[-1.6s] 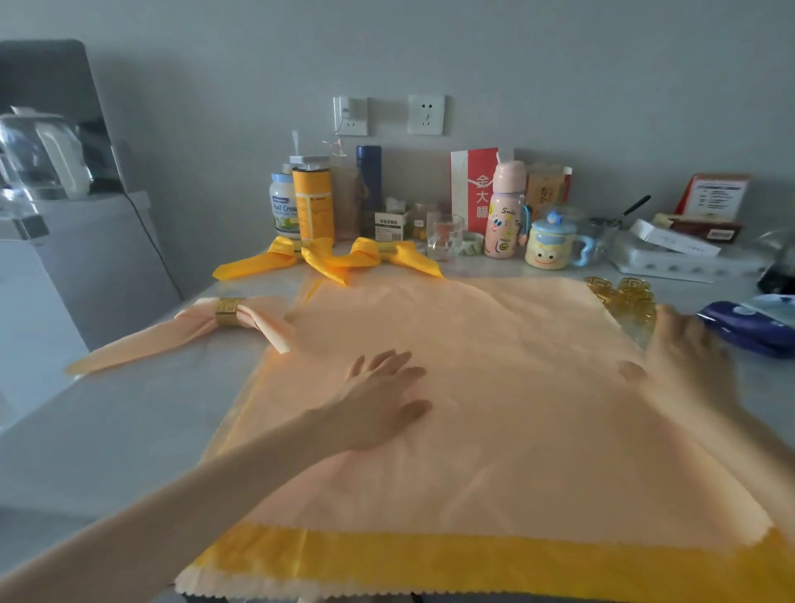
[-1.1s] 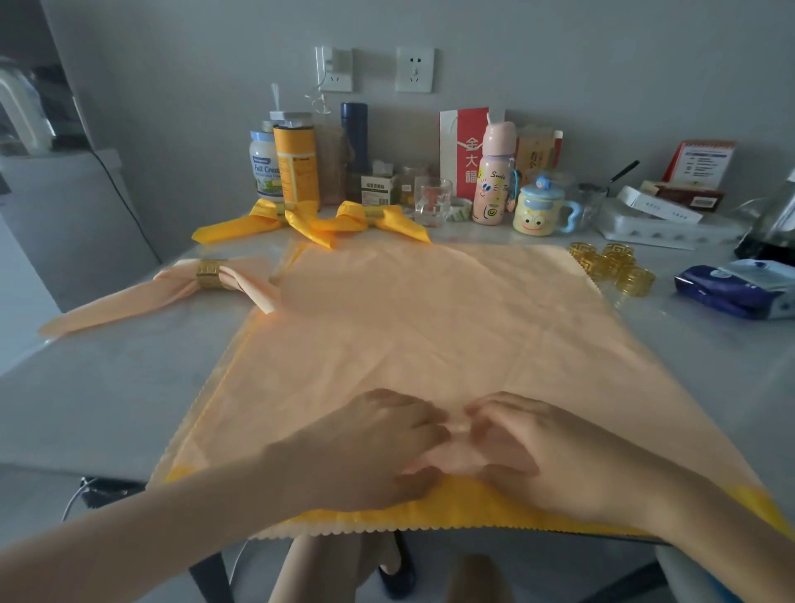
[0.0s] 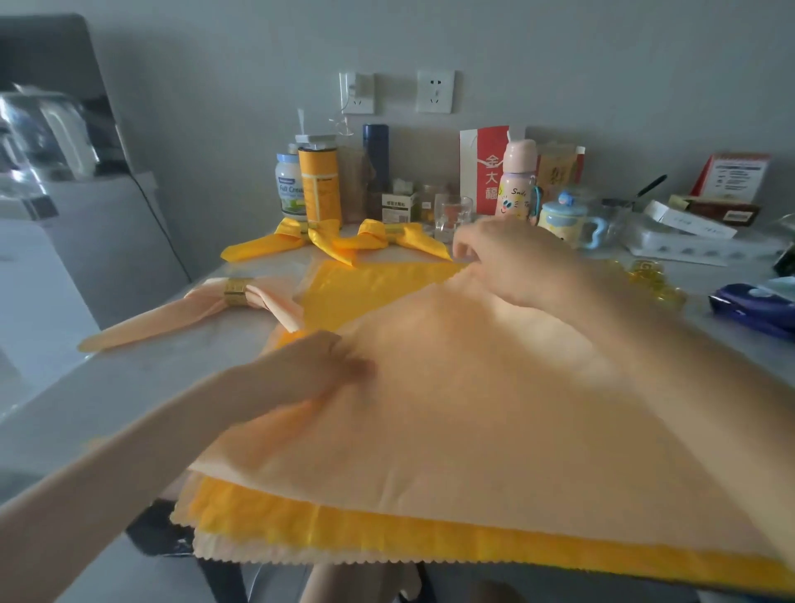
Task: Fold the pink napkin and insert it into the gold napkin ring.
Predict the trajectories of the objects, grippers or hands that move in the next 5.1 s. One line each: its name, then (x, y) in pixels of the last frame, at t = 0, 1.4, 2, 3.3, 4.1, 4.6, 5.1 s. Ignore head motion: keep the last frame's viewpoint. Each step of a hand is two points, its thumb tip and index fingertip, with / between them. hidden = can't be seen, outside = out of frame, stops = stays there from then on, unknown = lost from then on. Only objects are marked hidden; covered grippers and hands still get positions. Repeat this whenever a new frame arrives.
pink cloth napkin: (478, 416) (452, 397) (470, 406) (476, 387) (469, 372) (463, 361) (497, 383)
left hand: (375, 365)/(361, 376) (370, 333)/(348, 317) (395, 337)/(378, 320) (379, 310)/(382, 292) unknown
right hand: (486, 273)/(470, 271) (524, 348)/(564, 345) (574, 340)/(585, 338) (573, 322)/(601, 308) unknown

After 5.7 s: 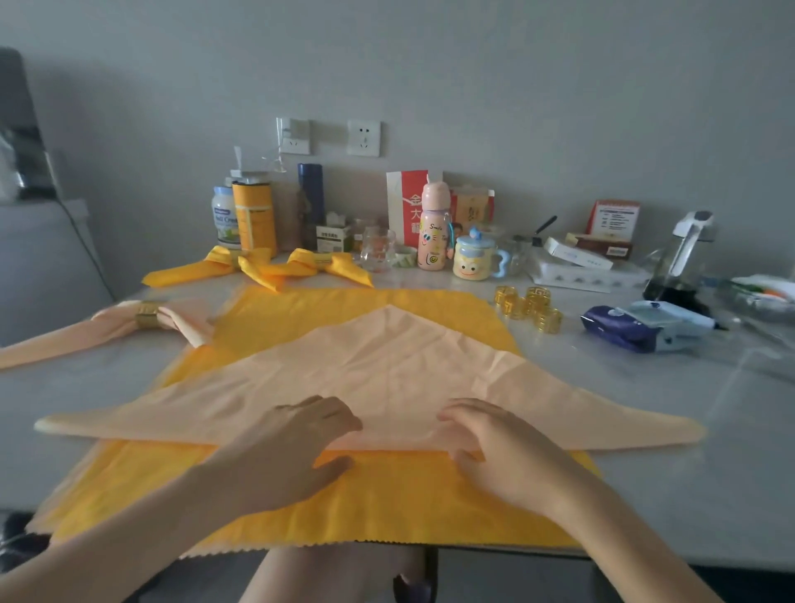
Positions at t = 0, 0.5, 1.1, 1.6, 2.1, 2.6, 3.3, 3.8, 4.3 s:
pink cloth napkin: (388, 388) (379, 407) (383, 401) (385, 408) (375, 399) (379, 405) (382, 414) (376, 419) (377, 421)
left hand: (357, 458)/(361, 445) (343, 337)/(334, 319) (346, 318)/(344, 322) (345, 329)/(346, 322) (340, 325)/(352, 318) (337, 330)/(354, 335) (353, 326)/(358, 313) (371, 338)/(361, 324) (353, 330)/(361, 326)
right hand: (447, 436)/(426, 395) (435, 336)/(432, 322) (437, 325)/(457, 334) (442, 336)/(456, 341) (445, 336)/(442, 331) (441, 335)/(422, 337) (420, 336)/(410, 327) (425, 337)/(427, 333) (418, 335)/(420, 333)

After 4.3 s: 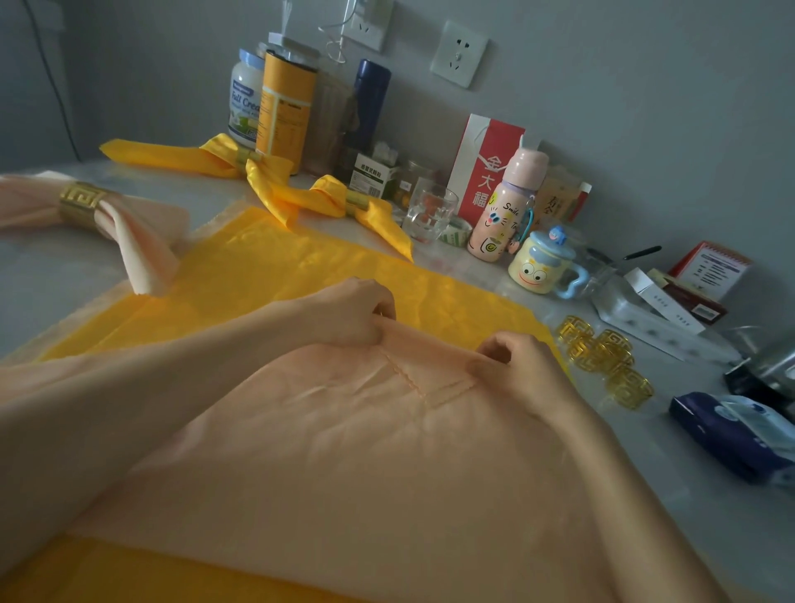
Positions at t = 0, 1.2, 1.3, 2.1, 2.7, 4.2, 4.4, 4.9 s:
pink cloth napkin: (379, 466) (372, 479) (369, 479) (375, 470) (366, 478) (385, 488) (383, 487) (392, 435)
right hand: (468, 363)/(472, 361) (393, 382)/(404, 381) (401, 389)/(410, 381) (455, 405)/(440, 368) (457, 419)/(455, 411) (492, 479)/(476, 427) (490, 470)/(487, 451) (508, 443)/(507, 437)

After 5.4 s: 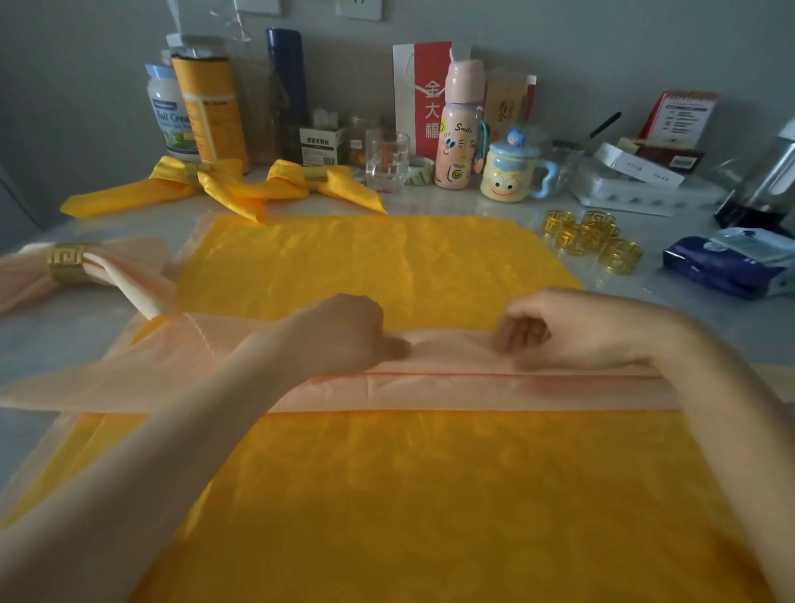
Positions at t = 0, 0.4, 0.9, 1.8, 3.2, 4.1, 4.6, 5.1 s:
pink cloth napkin: (429, 370) (429, 374) (427, 368) (426, 376) (430, 383) (402, 384) (401, 387) (385, 382)
left hand: (411, 338)/(373, 346) (369, 363)/(375, 335) (377, 345)/(383, 321) (313, 400)/(360, 381) (385, 411)/(380, 322) (503, 375)/(497, 332) (502, 404)/(499, 327) (506, 415)/(513, 335)
right hand: (498, 361)/(485, 352) (489, 377)/(477, 358) (501, 362)/(496, 340) (529, 364)/(517, 361) (528, 391)/(475, 334) (513, 341)/(522, 364) (519, 376)/(530, 327) (648, 364)/(641, 351)

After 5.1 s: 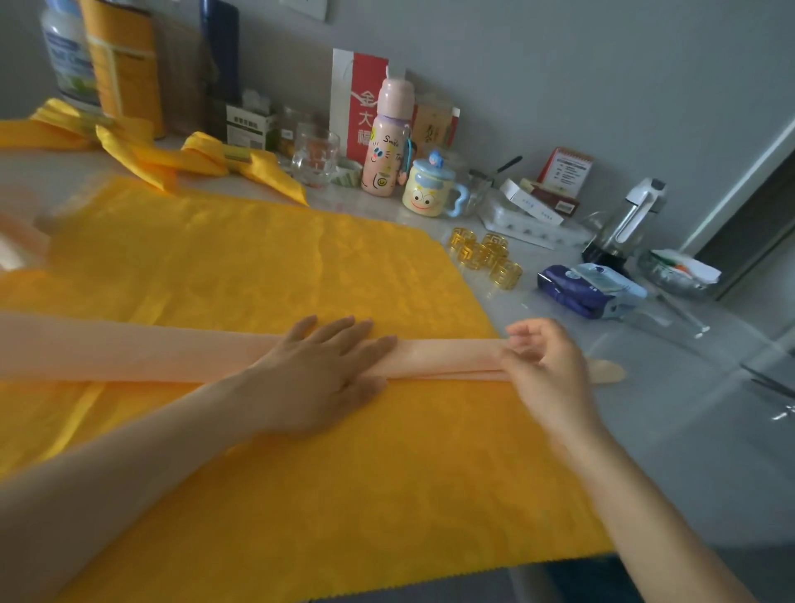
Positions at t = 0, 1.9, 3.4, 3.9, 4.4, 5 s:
pink cloth napkin: (280, 357) (272, 401) (223, 367) (301, 409) (313, 411) (292, 415)
left hand: (377, 381)/(403, 324) (338, 375)/(372, 368) unknown
right hand: (505, 355)/(501, 345) (379, 406)/(332, 383) (267, 384)/(334, 333) (333, 377)/(336, 354) (314, 393)/(346, 415) (287, 400)/(305, 413)

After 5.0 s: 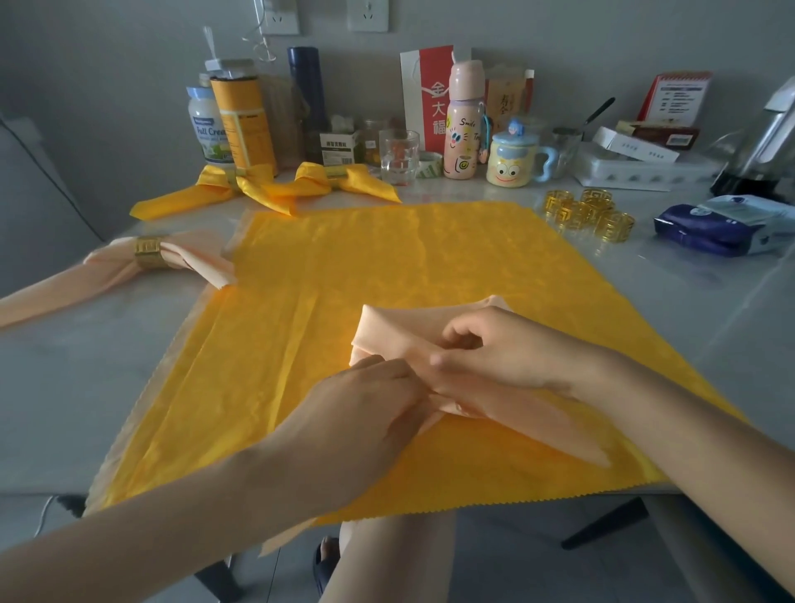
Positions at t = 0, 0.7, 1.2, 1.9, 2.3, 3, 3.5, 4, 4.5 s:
pink cloth napkin: (432, 367) (428, 364) (436, 363) (443, 347) (441, 356) (443, 360) (439, 348) (434, 345) (451, 340)
left hand: (439, 407)/(447, 415) (358, 340)/(367, 313) (354, 335)/(364, 331) (357, 405)/(382, 387) (410, 302)/(436, 294) (436, 337)/(422, 330) (450, 407)/(444, 306) (432, 308)/(447, 280) (434, 337)/(437, 332)
right hand: (425, 357)/(440, 368) (429, 331)/(426, 351) (405, 337)/(417, 350) (435, 350)/(441, 347) (442, 378)/(448, 349) (450, 363)/(454, 320) (430, 343)/(413, 324) (429, 342)/(406, 330) (443, 345)/(468, 353)

